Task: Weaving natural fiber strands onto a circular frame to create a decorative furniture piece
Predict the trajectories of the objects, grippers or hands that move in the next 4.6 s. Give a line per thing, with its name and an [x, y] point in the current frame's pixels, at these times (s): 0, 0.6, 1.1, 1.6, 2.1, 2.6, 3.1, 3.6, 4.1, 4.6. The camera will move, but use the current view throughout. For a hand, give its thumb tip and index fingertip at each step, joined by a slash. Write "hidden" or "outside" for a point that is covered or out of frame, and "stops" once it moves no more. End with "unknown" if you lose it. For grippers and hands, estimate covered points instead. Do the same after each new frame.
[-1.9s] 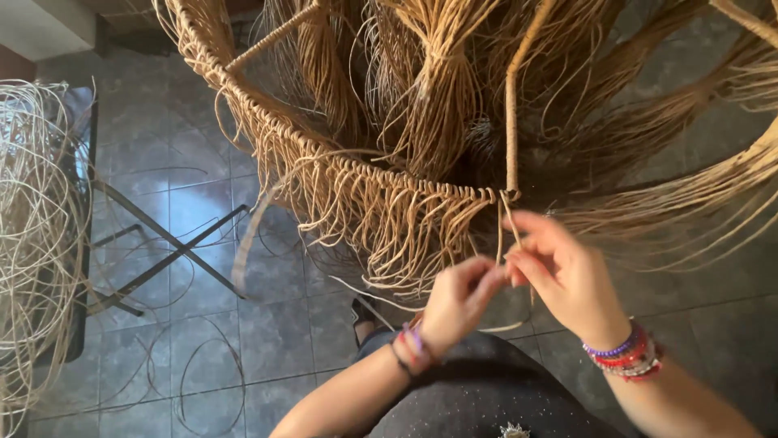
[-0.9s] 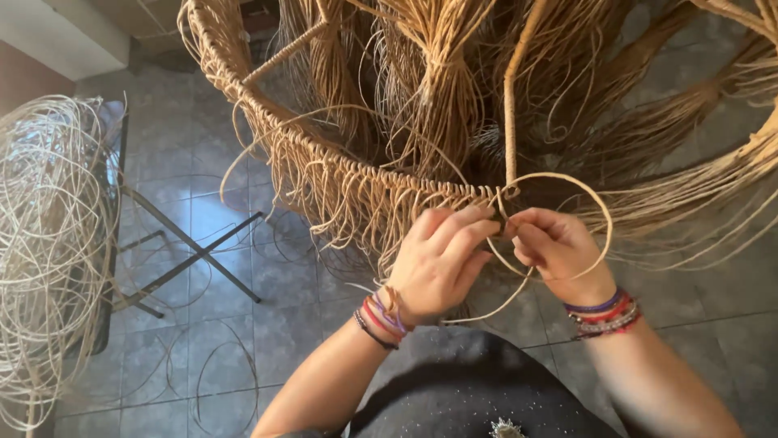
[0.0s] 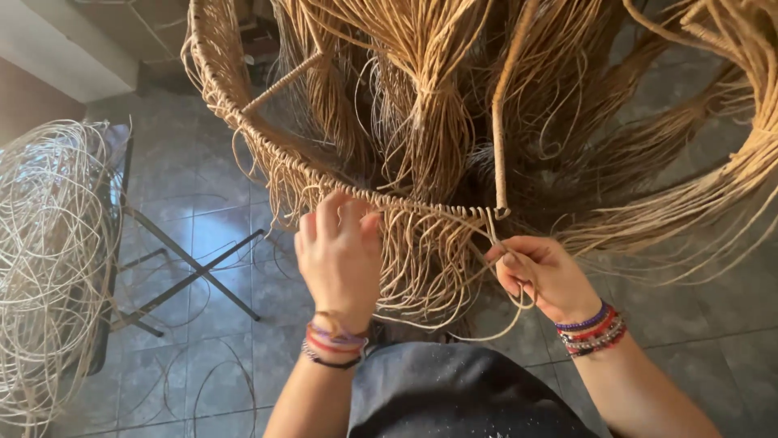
circular frame with tan fiber fringe: [413, 204] [413, 204] [413, 204] [413, 204] [413, 204] [413, 204] [413, 204] [413, 204] [377, 213] [280, 174]
thin natural fiber strand: [501, 249] [501, 247] [497, 264] [494, 248] [470, 300] [411, 159] [405, 169] [386, 264] [374, 267] [383, 256]
left hand: [374, 210]/[362, 208] [416, 222]/[424, 207] [384, 222]/[393, 206] [435, 244]/[422, 216] [498, 288]/[513, 246] [431, 144]/[442, 191] [421, 155]/[471, 186] [430, 252]/[452, 289] [398, 262]/[413, 301] [322, 250]/[331, 267]
right hand: [503, 257]/[489, 253] [508, 249]/[493, 262] [514, 260]/[495, 263] [503, 260]/[483, 254] [498, 254]/[477, 253] [513, 258]/[491, 269] [503, 267]/[485, 279] [495, 307]/[501, 304] [485, 238]/[507, 231] [397, 222]/[414, 214]

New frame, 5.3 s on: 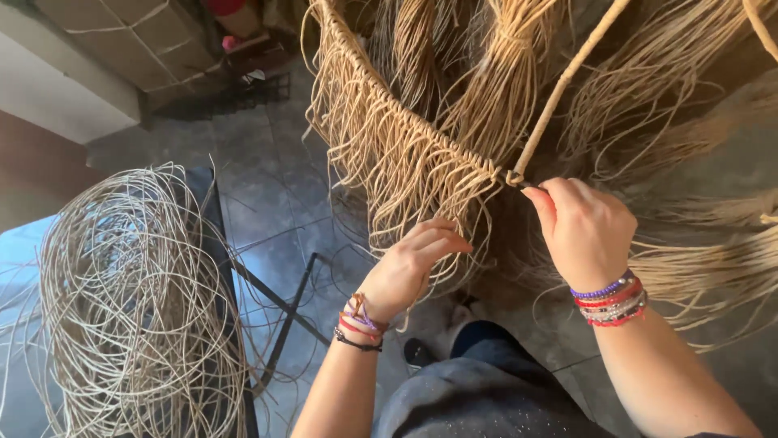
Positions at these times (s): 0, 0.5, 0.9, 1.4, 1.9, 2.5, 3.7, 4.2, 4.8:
circular frame with tan fiber fringe: [438, 140] [385, 74] [376, 45] [77, 252] stops
thin natural fiber strand: hidden hidden hidden hidden [263, 312] [201, 309] [121, 290] [76, 313] [126, 343]
left hand: [442, 248]/[467, 248] [398, 212]/[435, 213] [431, 214]/[455, 197] [234, 311]/[246, 296] [167, 373]/[177, 363] [130, 341]/[160, 300] [209, 304]/[215, 289] [89, 329]/[119, 326] [3, 349]/[41, 326]
right hand: [527, 195]/[546, 189] [493, 179]/[500, 142] [452, 203]/[455, 169] [278, 311]/[244, 291] [262, 303]/[245, 279] [218, 309]/[207, 305] [106, 305]/[96, 311] [100, 301]/[86, 298] [142, 309]/[147, 314]

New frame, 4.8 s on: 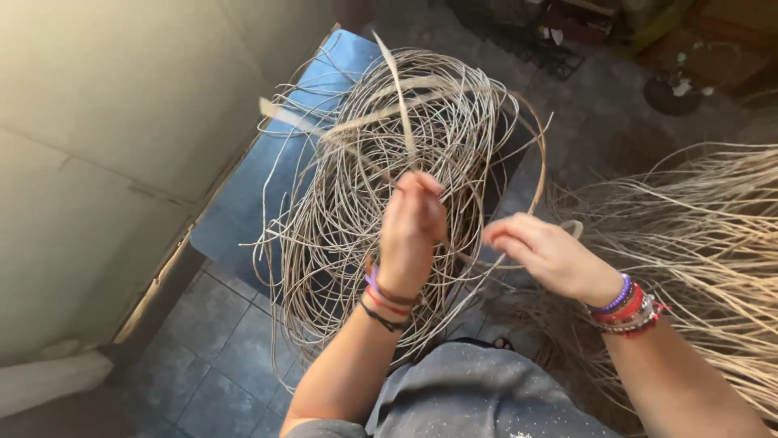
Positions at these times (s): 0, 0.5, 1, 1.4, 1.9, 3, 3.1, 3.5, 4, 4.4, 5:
thin natural fiber strand: [474, 259] [478, 216] [527, 258] [581, 289] [637, 372] outside outside outside outside outside outside
left hand: [405, 183]/[438, 188] [452, 209]/[466, 179] [510, 221]/[533, 216] [554, 219]/[579, 227] outside outside outside outside outside outside outside
right hand: [499, 240]/[485, 239] [487, 224]/[489, 238] [549, 283]/[530, 291] [622, 358]/[596, 357] outside outside outside outside outside outside outside

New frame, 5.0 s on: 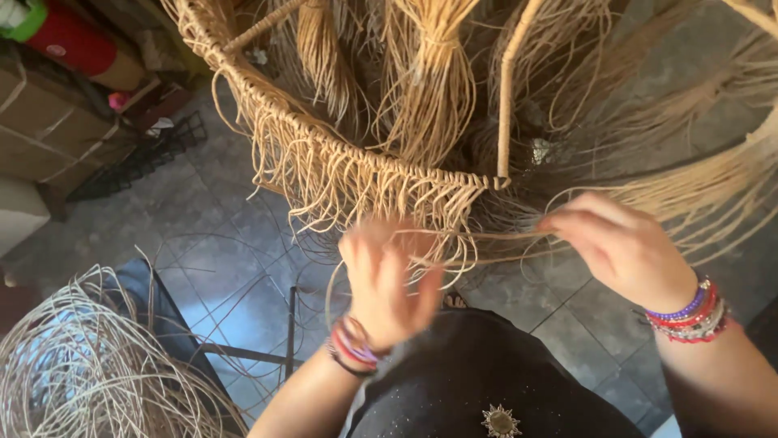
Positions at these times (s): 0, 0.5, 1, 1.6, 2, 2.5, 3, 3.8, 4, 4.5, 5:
thin natural fiber strand: [486, 235] [455, 150] [492, 186] [500, 197] [487, 210] [528, 157] [492, 196] [497, 205] [493, 204] [476, 190] [486, 186]
left hand: [433, 261]/[424, 242] [512, 222]/[478, 190] [508, 216]/[489, 218] [509, 184]/[501, 185] [454, 169]/[465, 166] [490, 222]/[496, 208] [398, 248]/[379, 268] [471, 196]/[482, 187] [370, 199]/[380, 183] [475, 199]/[489, 178] [396, 219]/[406, 211]
right hand: [559, 235]/[541, 228] [489, 148]/[488, 152] [486, 183]/[475, 152] [495, 229]/[498, 217] [510, 198]/[505, 194] [512, 200]/[493, 212] [508, 210]/[496, 211] [495, 220]/[484, 209] [500, 221]/[489, 206] stops

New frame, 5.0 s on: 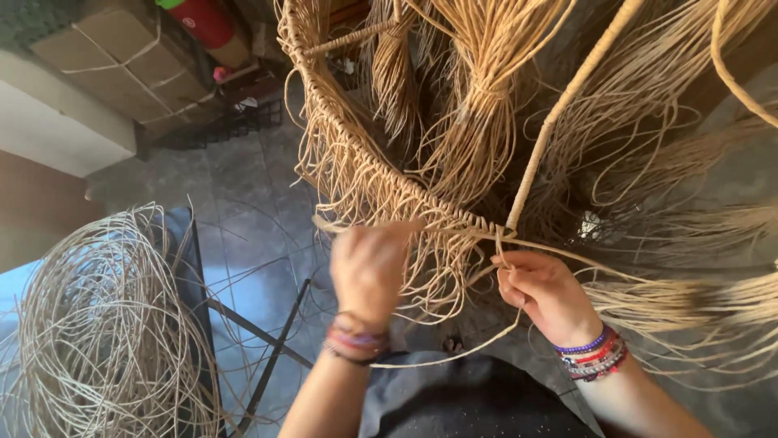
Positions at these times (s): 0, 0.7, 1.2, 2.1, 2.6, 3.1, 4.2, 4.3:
circular frame with tan fiber fringe: [432, 202] [432, 202] [432, 202] [432, 206] [422, 200] [430, 201] [221, 204] [221, 204]
thin natural fiber strand: [498, 240] [489, 255] [422, 164] [391, 248] [417, 306] [438, 299] hidden hidden
left hand: [402, 243]/[414, 239] [462, 196]/[507, 213] [435, 146]/[443, 194] [451, 259]/[449, 298] [467, 272]/[461, 275] [438, 276]/[473, 273] [372, 273]/[397, 261] [292, 309]/[311, 302]
right hand: [508, 278]/[494, 259] [504, 269]/[497, 271] [499, 267]/[481, 281] [515, 253]/[528, 252] [505, 247]/[518, 244] [507, 247]/[524, 244] [407, 303]/[409, 276] [338, 318]/[332, 296]

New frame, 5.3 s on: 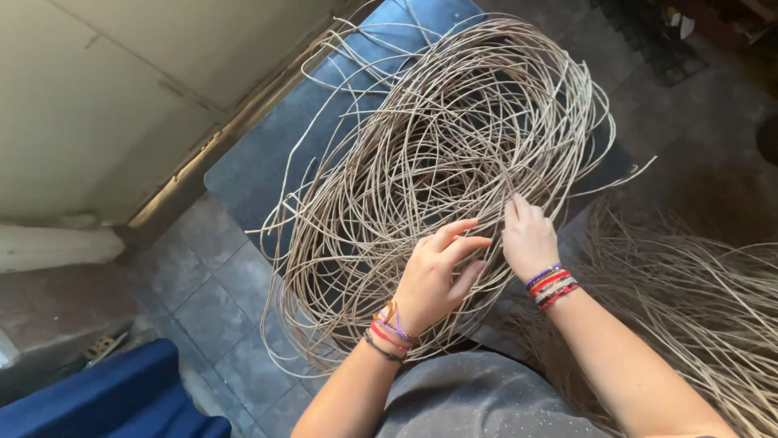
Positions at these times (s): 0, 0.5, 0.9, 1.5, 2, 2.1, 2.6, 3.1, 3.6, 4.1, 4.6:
thin natural fiber strand: [511, 189] [546, 181] [576, 256] [536, 233] [602, 376] [619, 391] [648, 372] [653, 329] [657, 412] outside outside
left hand: [482, 265]/[490, 243] [535, 309]/[550, 280] [453, 216]/[480, 205] [570, 314]/[579, 322] [511, 229]/[523, 250] [519, 263]/[550, 282] [608, 286]/[629, 266] [626, 306]/[630, 336] outside outside outside
right hand: [508, 234]/[510, 202] [549, 190]/[555, 176] [576, 271]/[558, 282] [541, 253]/[529, 245] [652, 361]/[615, 368] [642, 337]/[605, 346] [647, 351]/[631, 383] [724, 373]/[686, 358] [702, 419]/[670, 409] outside outside

